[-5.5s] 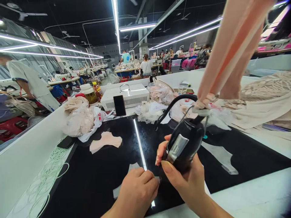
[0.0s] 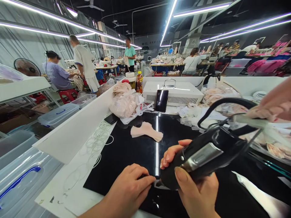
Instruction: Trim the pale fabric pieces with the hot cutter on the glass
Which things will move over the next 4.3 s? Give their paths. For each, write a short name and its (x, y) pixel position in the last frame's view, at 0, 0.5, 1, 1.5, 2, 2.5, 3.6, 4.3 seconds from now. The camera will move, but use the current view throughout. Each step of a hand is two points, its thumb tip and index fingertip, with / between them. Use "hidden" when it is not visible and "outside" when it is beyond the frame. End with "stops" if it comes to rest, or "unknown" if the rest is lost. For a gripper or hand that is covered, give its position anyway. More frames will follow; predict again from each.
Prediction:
black hot cutter: (206, 156) (248, 139) (242, 146) (235, 148) (234, 155) (221, 160) (250, 155) (259, 151)
thin translucent pale fabric piece: (162, 185) (178, 182) (178, 181) (177, 182) (174, 184) (168, 184) (179, 181) (168, 167)
left hand: (148, 184)/(157, 182) (153, 176)/(159, 177) (166, 194)/(179, 172) (164, 207)/(179, 170) (163, 207)/(181, 168) (163, 205)/(181, 170) (165, 187)/(161, 184) (156, 151)/(162, 150)
right hand: (174, 161)/(182, 145) (197, 145)/(218, 130) (198, 144)/(215, 133) (195, 146)/(210, 135) (195, 153)/(207, 139) (190, 159)/(199, 143) (213, 146)/(231, 136) (215, 149)/(230, 138)

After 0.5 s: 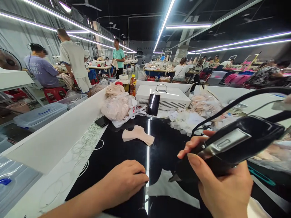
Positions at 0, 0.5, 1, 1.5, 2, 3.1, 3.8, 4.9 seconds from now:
black hot cutter: (230, 145) (225, 151) (219, 153) (218, 160) (208, 166) (231, 160) (238, 156) (225, 154)
thin translucent pale fabric piece: (168, 188) (168, 186) (167, 187) (164, 189) (159, 190) (169, 187) (159, 172) (161, 173)
left hand: (144, 182)/(150, 184) (156, 201)/(169, 176) (154, 215)/(169, 174) (154, 215)/(171, 172) (153, 213)/(171, 174) (156, 194)/(151, 190) (148, 156)/(153, 154) (167, 213)/(167, 171)
right hand: (187, 151)/(204, 136) (187, 149)/(202, 138) (185, 151)/(198, 140) (184, 159)/(195, 145) (180, 166)/(188, 149) (201, 152)/(216, 142) (202, 154)/(215, 144) (191, 151)/(205, 142)

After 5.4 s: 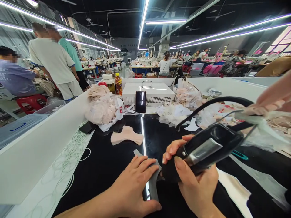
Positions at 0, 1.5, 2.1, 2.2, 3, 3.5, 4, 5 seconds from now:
black hot cutter: (205, 150) (243, 171) (231, 163) (234, 166) (236, 166) (233, 168) (230, 181) (253, 169)
thin translucent pale fabric piece: (153, 174) (160, 175) (162, 185) (162, 186) (165, 183) (164, 182) (162, 181) (167, 185)
left hand: (164, 213)/(159, 166) (152, 178)/(156, 175) (159, 201)/(169, 192) (159, 202)/(169, 192) (157, 205)/(170, 190) outside/(170, 191) (158, 216)/(169, 192) outside/(174, 192)
right hand: (174, 154)/(184, 141) (208, 168)/(217, 151) (195, 166)/(203, 149) (193, 168)/(202, 150) (195, 164)/(204, 149) (194, 170)/(201, 152) (191, 185)/(196, 161) (207, 166)/(217, 151)

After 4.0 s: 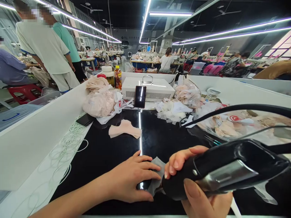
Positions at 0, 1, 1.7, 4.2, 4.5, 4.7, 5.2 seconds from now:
black hot cutter: (225, 171) (246, 161) (255, 160) hidden hidden hidden hidden
thin translucent pale fabric piece: (157, 173) (162, 176) (164, 176) (147, 158) (140, 148) (132, 137) (123, 128)
left hand: (152, 203)/(163, 182) (160, 212)/(168, 182) (159, 211)/(168, 183) (144, 158)/(143, 155) (136, 144)/(134, 137) (129, 134)/(127, 129) (120, 126)/(123, 127)
right hand: (187, 174)/(194, 153) (203, 158)/(214, 145) (211, 156)/(224, 144) unknown

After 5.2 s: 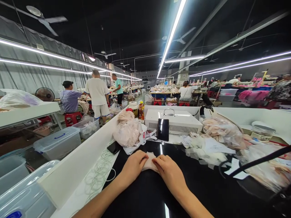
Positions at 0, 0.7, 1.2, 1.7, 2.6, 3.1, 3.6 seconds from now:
left hand: (147, 159)/(149, 160) (147, 159)/(150, 158) (181, 206)/(180, 200) outside outside outside outside
right hand: (156, 160)/(153, 164) (156, 179)/(151, 176) unknown

